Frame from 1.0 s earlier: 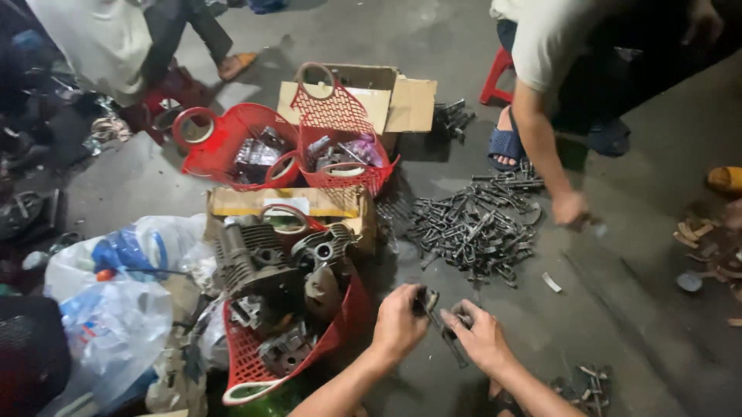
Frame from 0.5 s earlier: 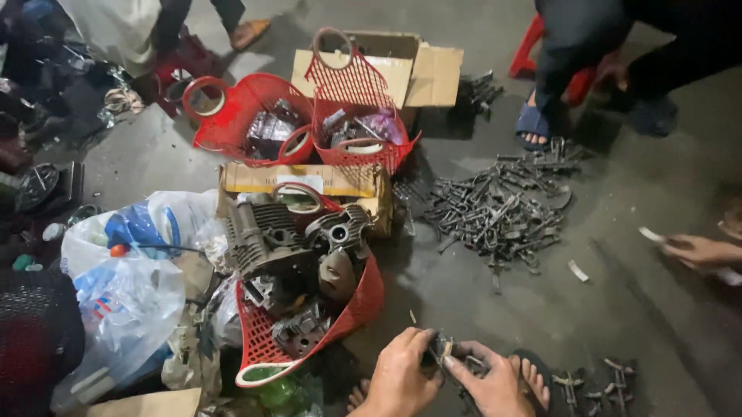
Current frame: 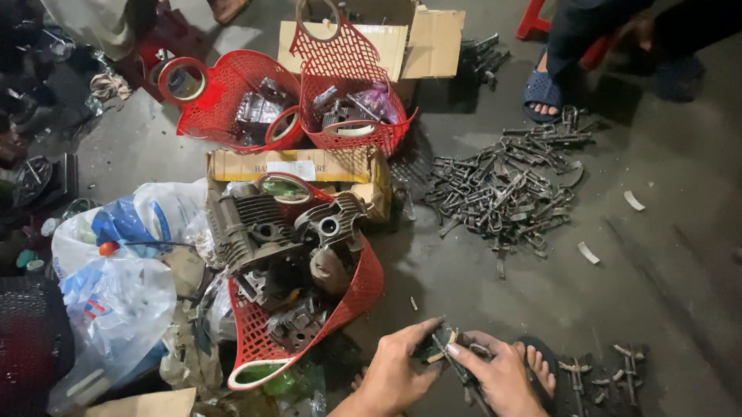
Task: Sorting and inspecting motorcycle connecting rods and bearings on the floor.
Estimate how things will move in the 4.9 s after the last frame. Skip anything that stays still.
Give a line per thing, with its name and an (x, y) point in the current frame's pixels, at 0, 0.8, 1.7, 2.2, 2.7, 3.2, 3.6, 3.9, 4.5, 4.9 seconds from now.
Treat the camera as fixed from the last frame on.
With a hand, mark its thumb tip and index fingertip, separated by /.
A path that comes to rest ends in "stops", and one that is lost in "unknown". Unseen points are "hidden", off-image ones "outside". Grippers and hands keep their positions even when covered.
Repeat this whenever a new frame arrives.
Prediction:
dark metal rod assembly with curved bearing piece: (457, 366) (460, 367) (450, 351) (449, 345) (447, 344) (446, 339) stops
left hand: (440, 363)/(437, 322) (438, 359)/(435, 313) (429, 352)/(428, 303) (423, 349)/(422, 297) (421, 345)/(419, 295) (418, 343)/(418, 290) (417, 339)/(415, 287) (416, 336)/(415, 285) (419, 339)/(418, 287) (426, 341)/(418, 295)
right hand: (456, 349)/(457, 341) (454, 343)/(458, 339) (446, 346)/(452, 331) (456, 371)/(466, 357) (461, 365)/(471, 348) (465, 358)/(467, 341) (462, 359)/(471, 342) (460, 359)/(469, 342) (466, 354)/(469, 343) (475, 344)/(471, 355)

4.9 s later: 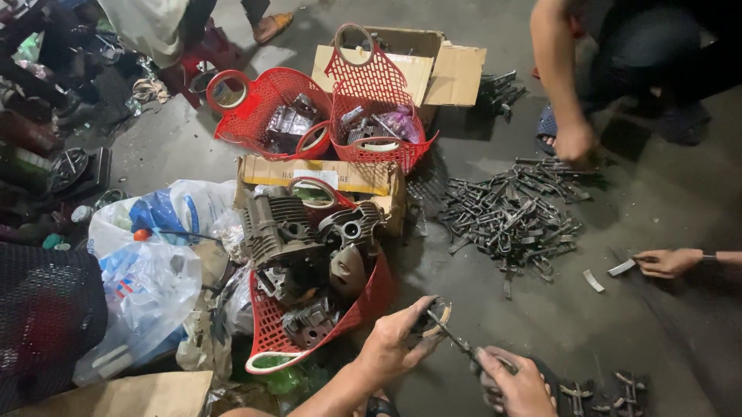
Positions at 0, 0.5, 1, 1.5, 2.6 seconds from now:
left hand: (437, 341)/(432, 297) (437, 349)/(438, 303) (439, 347)/(437, 303) (433, 348)/(440, 311) (444, 348)/(445, 332)
right hand: (482, 353)/(477, 364) (473, 366)/(480, 356) (480, 383)/(482, 353) (473, 353)/(479, 358) (494, 336)/(499, 333)

